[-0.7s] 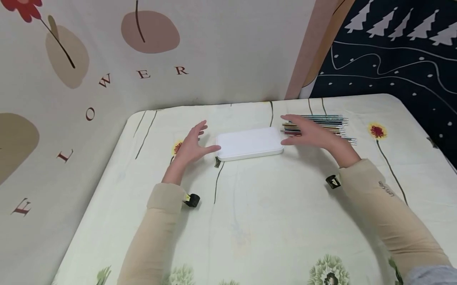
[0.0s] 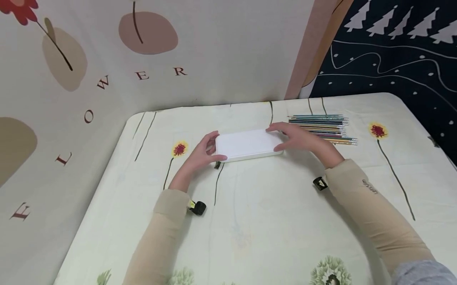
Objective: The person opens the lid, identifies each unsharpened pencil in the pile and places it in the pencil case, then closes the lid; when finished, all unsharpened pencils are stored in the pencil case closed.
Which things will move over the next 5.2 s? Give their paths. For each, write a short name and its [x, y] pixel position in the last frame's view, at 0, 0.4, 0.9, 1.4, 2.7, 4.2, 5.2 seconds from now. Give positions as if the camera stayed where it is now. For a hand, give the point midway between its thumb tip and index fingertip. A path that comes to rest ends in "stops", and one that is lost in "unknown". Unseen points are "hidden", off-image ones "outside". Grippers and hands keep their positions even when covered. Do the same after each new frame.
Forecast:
white plastic pencil case: [249, 145] [249, 144] [249, 144] [249, 145] [248, 144] [249, 135] [248, 134]
right hand: [265, 140] [264, 143] [265, 142] [265, 142] [269, 126] [269, 102] [305, 102]

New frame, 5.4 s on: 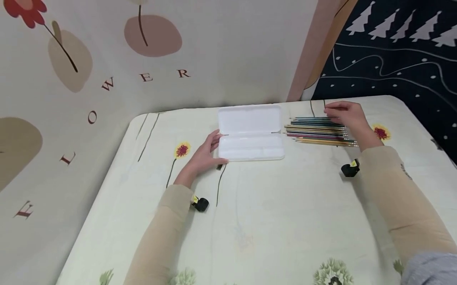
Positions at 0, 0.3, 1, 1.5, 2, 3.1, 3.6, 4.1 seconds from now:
right hand: [318, 106] [333, 110] [346, 119] [345, 123] [346, 122] [349, 116] [348, 117] [346, 119]

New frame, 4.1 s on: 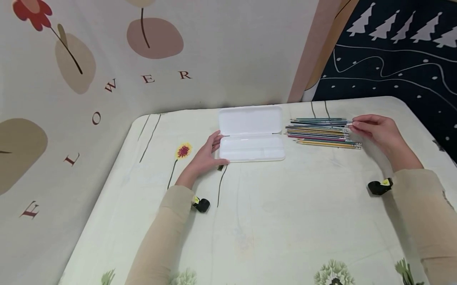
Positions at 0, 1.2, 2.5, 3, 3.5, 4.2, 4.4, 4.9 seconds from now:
dark blue unsharpened pencil: [321, 124] [303, 132] [285, 138] [275, 140] [268, 141] [257, 144] stops
right hand: [347, 120] [330, 122] [308, 126] [298, 129] [286, 132] [277, 135] stops

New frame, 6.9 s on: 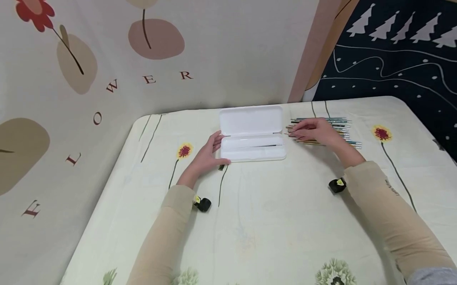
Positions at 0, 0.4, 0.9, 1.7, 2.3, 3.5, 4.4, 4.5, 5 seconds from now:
right hand: [289, 130] [299, 124] [319, 112] [347, 115] [349, 124] [346, 125] [352, 119] stops

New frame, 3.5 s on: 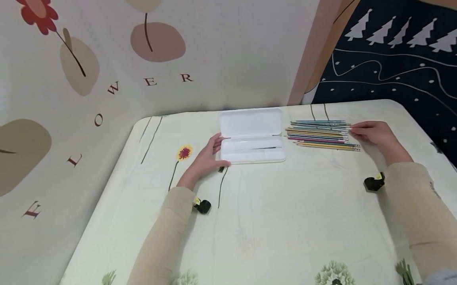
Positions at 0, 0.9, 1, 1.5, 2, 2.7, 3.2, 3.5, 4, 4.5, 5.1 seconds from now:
black-and-white striped unsharpened pencil: [321, 127] [323, 124] [323, 124] [321, 124] [315, 125] [301, 129] [291, 133] [286, 134] [276, 139] [269, 141] [262, 143]
right hand: [345, 127] [351, 121] [350, 122] [349, 123] [343, 123] [328, 123] [317, 125] [311, 126] [301, 129] [293, 132] [285, 135]

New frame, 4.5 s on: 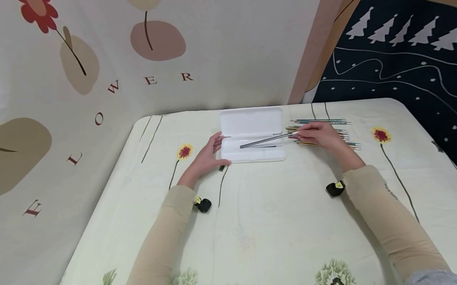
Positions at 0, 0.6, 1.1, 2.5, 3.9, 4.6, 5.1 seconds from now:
black-and-white striped unsharpened pencil: [269, 140] [263, 142] [259, 142] [252, 141] stops
right hand: [293, 131] [286, 134] [282, 135] [276, 137] [289, 132] [307, 127] [320, 123]

